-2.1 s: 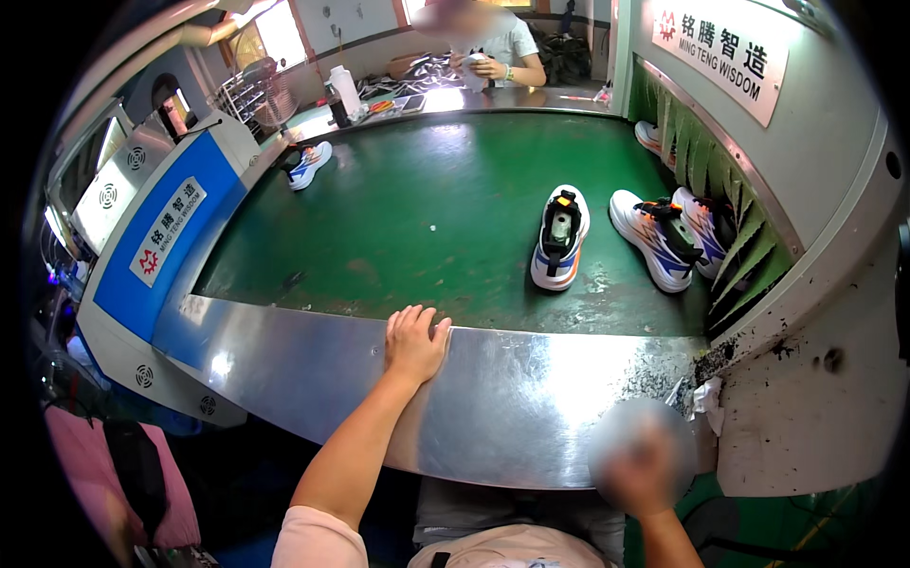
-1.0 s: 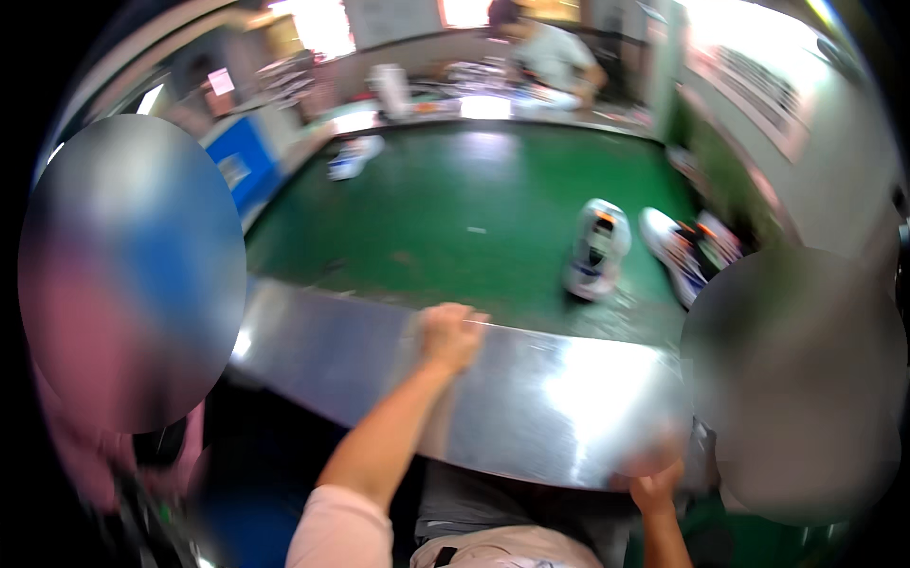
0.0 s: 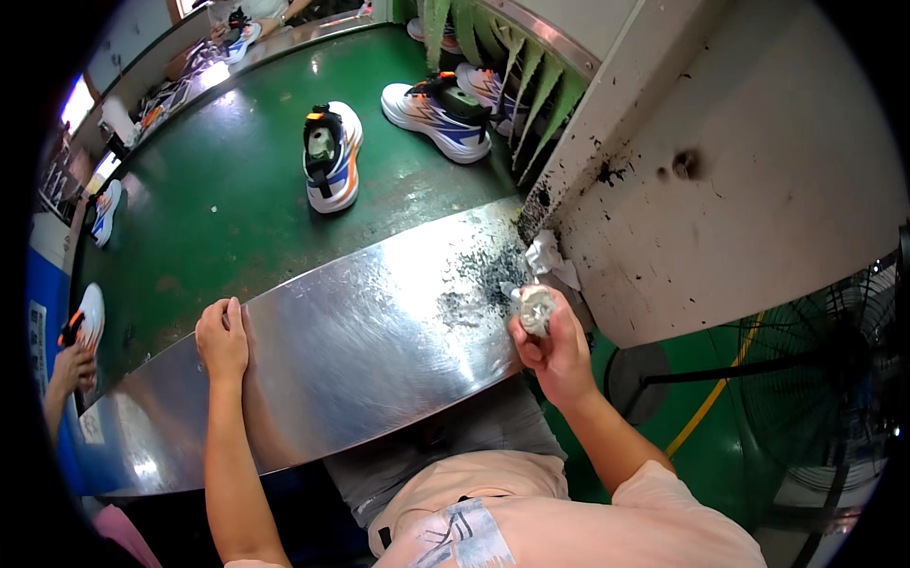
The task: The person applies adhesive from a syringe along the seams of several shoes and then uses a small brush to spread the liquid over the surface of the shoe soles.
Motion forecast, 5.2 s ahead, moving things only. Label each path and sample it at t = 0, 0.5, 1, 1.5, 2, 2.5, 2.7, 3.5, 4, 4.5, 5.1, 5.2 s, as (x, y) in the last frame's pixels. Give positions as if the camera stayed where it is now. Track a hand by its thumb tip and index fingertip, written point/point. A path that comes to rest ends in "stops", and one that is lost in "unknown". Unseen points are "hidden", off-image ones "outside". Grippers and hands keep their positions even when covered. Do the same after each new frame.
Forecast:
glue syringe with wrapped plunger: (530, 307) (503, 302) (506, 305) (501, 301) (491, 312) (541, 319) (532, 322) (500, 312) (204, 395) (204, 397) (275, 407) (298, 412)
white, orange and blue sneaker: (87, 318) (87, 318) (87, 318) (99, 335) (265, 369) (376, 370) (353, 380) (326, 422) (370, 411) (396, 396) (363, 410) (356, 413)
left hand: (230, 302)/(229, 304) (241, 302)/(236, 306) (96, 351)/(118, 343) (108, 344)/(119, 355) (235, 447)/(265, 462) (285, 414)/(293, 327) (316, 435)/(315, 396) (355, 474)/(355, 464) (372, 495)/(376, 482) (374, 499)/(371, 482) (364, 497)/(368, 483) (361, 494)/(366, 483)
right hand: (564, 308)/(526, 295) (476, 347)/(497, 298) (478, 350)/(499, 300) (470, 351)/(491, 305) (462, 362)/(478, 307) (559, 333)/(530, 303) (534, 345)/(525, 302) (562, 333)/(507, 286) (170, 295)/(199, 390) (159, 315)/(197, 390) (236, 380)/(291, 393) (289, 390)/(308, 397)

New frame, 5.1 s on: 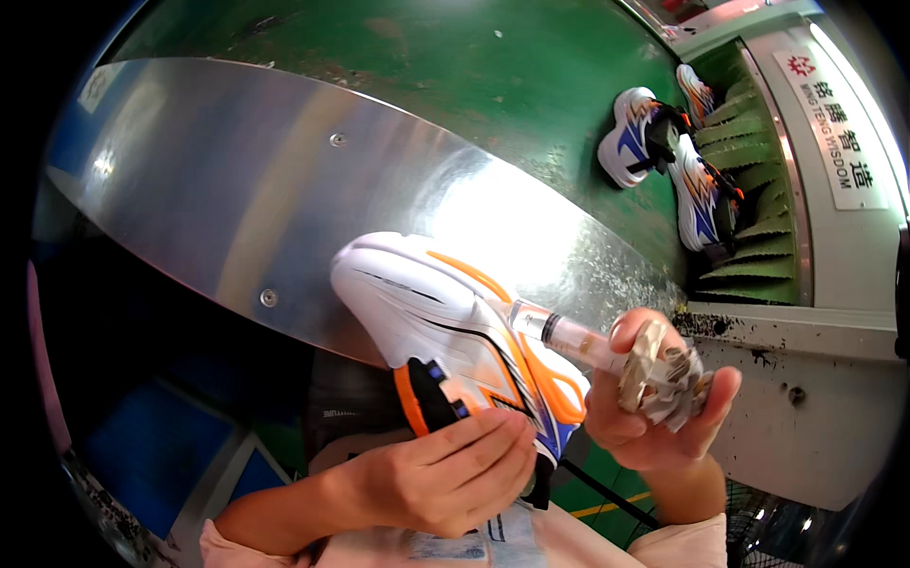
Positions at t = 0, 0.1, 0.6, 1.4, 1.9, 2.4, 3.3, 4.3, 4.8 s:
glue syringe with wrapped plunger: (611, 356) (615, 375) (622, 441) (630, 430) (637, 420) (653, 417) (624, 367) (637, 429) (656, 453)
white, orange and blue sneaker: (458, 341) (462, 342) (486, 358) (569, 374) (590, 354) (607, 375) (593, 380) (464, 392) (498, 392)
left hand: (501, 467)/(521, 456) (497, 463)/(516, 454) (494, 453)/(514, 445) (551, 443)/(549, 391) (553, 391)/(606, 321) (611, 355)/(621, 306) (586, 433)/(652, 383) (445, 466)/(454, 473) (431, 432)/(452, 446)
right hand: (761, 369)/(584, 335) (753, 398)/(595, 353) (722, 470)/(592, 424) (695, 445)/(607, 426) (681, 437)/(610, 407) (689, 452)/(622, 402) (652, 368)/(638, 359) (751, 441)/(613, 421) (725, 468)/(636, 448)

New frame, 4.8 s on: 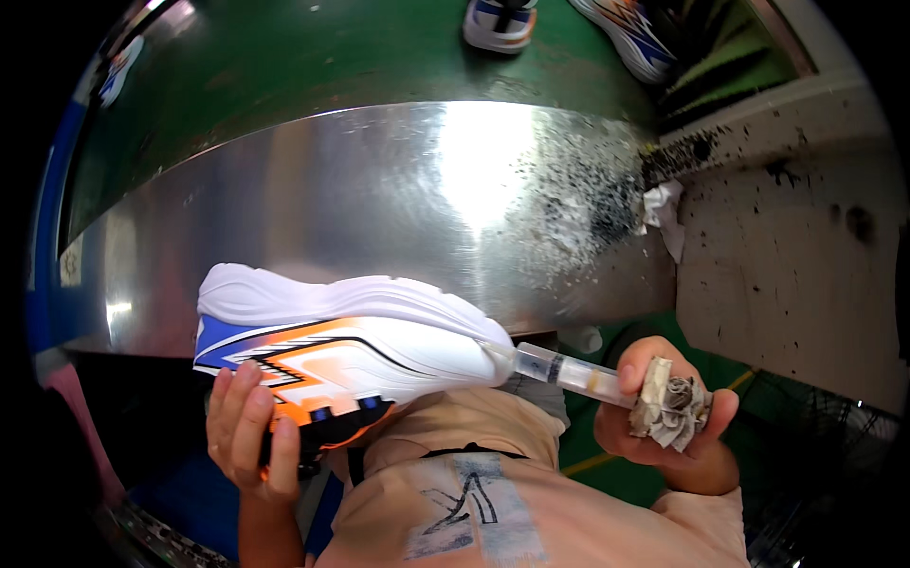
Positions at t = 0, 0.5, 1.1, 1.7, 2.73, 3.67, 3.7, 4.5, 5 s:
glue syringe with wrapped plunger: (614, 388) (617, 384) (575, 357) (617, 329) (601, 262) (666, 264) (657, 257) (599, 242) (599, 243)
white, orange and blue sneaker: (344, 352) (364, 324) (400, 260) (364, 208) outside stops
left hand: (293, 409)/(283, 421) (329, 388)/(267, 364) (325, 307)/(305, 191) (303, 201)/(305, 121) (263, 140)/(252, 123) (264, 145)/(256, 134) (271, 144)/(262, 133) (85, 218)/(96, 214) (90, 191)/(98, 192)
right hand: (756, 398)/(590, 381) (731, 428)/(581, 375) (634, 459)/(557, 354) (629, 432)/(606, 312) (595, 294)/(595, 240) (706, 282)/(653, 240) (700, 280)/(648, 240) (550, 287)/(588, 235) (545, 284)/(586, 240)

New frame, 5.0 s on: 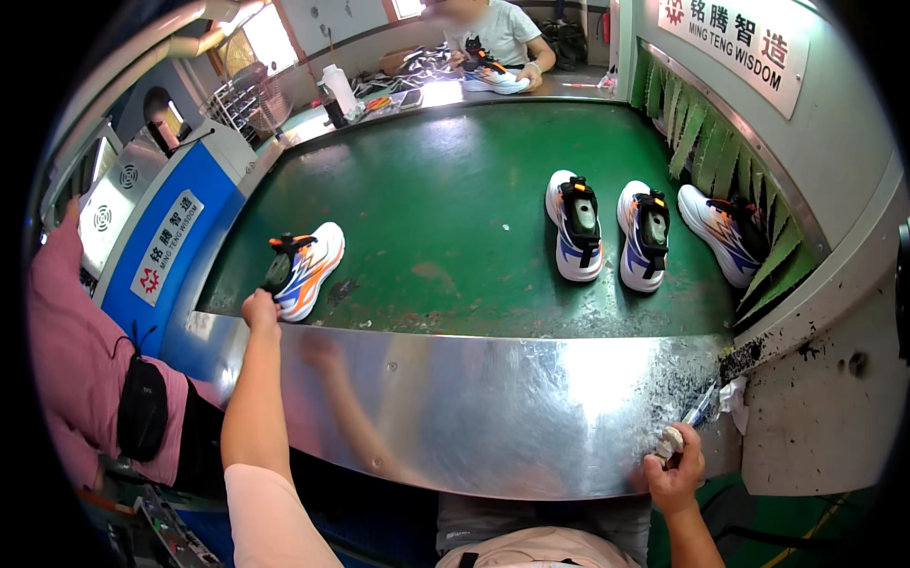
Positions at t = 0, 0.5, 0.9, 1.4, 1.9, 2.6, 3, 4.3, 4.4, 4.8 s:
glue syringe with wrapped plunger: (682, 429) (667, 435) (659, 464) (666, 462) (611, 444) (421, 419) (450, 438) (617, 523) (628, 521) (651, 501)
white, orange and blue sneaker: (304, 271) (413, 387) (556, 428) (522, 461) (501, 472) (517, 472) (515, 474) (497, 475) (498, 473) (525, 473)
left hand: (261, 289)/(270, 295) (330, 439)/(350, 460) (540, 523)/(552, 498) (511, 500)/(530, 474) (521, 531)/(535, 522) (526, 541)/(534, 527) (522, 540)/(531, 528) (513, 535)/(514, 520) (515, 536)/(512, 515) (532, 525)/(517, 491)
right hand: (643, 460)/(674, 427) (629, 463)/(660, 427) (634, 498)/(656, 456) (643, 494)/(662, 455) (697, 466)/(614, 419) (428, 345)/(417, 410) (447, 395)/(460, 425) (694, 524)/(608, 518) (710, 519)/(622, 518) (736, 484)/(645, 500)

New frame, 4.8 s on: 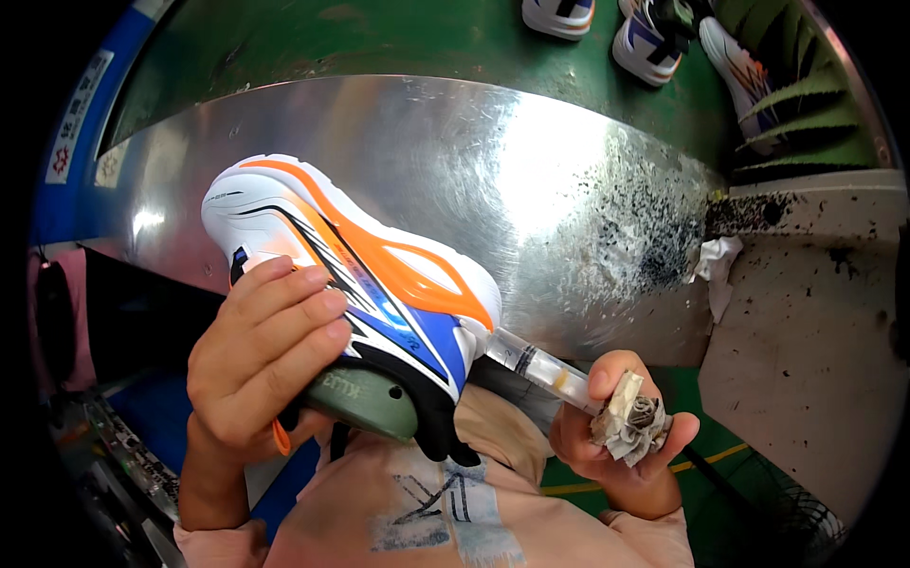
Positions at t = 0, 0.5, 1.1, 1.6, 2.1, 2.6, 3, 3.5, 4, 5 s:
glue syringe with wrapped plunger: (586, 393) (583, 395) (621, 376) (612, 401) (628, 347) (329, 245) (380, 349) (612, 446) (631, 435) (588, 400)
white, orange and blue sneaker: (355, 291) (422, 281) (512, 289) (539, 314) (476, 291) (314, 315) (344, 322) (347, 327) (370, 321) (443, 229)
left hand: (362, 398)/(337, 326) (368, 373)/(352, 263) (426, 311)/(437, 204) (526, 233)/(459, 216) (505, 306)/(547, 193) (299, 385)/(292, 402) (331, 413)/(319, 411) (304, 387)/(295, 391) (316, 371)/(267, 338) (354, 247)/(369, 122)
right hand: (727, 421)/(576, 389) (689, 436)/(552, 379) (701, 428)/(579, 351) (649, 491)/(581, 378) (692, 353)/(643, 337) (436, 46)/(329, 240) (451, 367)/(422, 338) (776, 514)/(605, 428) (748, 483)/(616, 422) (608, 537)/(568, 402)

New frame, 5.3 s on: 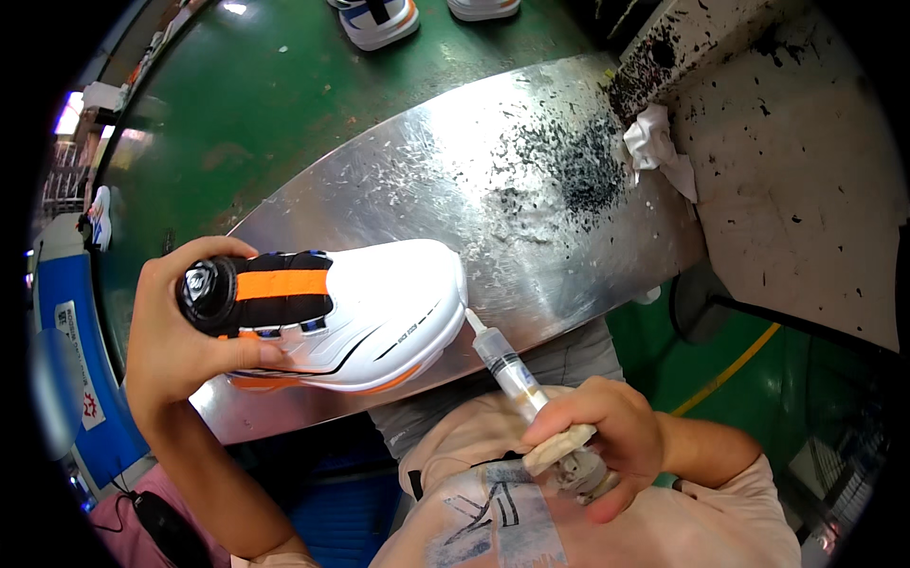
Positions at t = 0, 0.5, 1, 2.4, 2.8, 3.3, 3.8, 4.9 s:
glue syringe with wrapped plunger: (537, 409) (511, 254) (416, 270) (559, 296) (528, 354) (480, 381) (593, 314) (573, 234)
white, orange and blue sneaker: (327, 312) (276, 320) (291, 326) (305, 313) (297, 321) (290, 326) (294, 321) (308, 19)
left hand: (277, 356)/(250, 263) (229, 318)/(195, 299) (233, 298)/(211, 286) (213, 315)/(202, 302) (213, 321)/(199, 306) (213, 326)/(208, 306) (210, 333)/(204, 308) (287, 118)/(266, 76)
right hand: (591, 543)/(521, 423) (464, 332)/(499, 204) (387, 353)/(401, 236) (528, 373)/(545, 277) (703, 300)/(517, 330) (655, 389)/(464, 355) (779, 386)/(574, 285) (534, 298)/(558, 233)

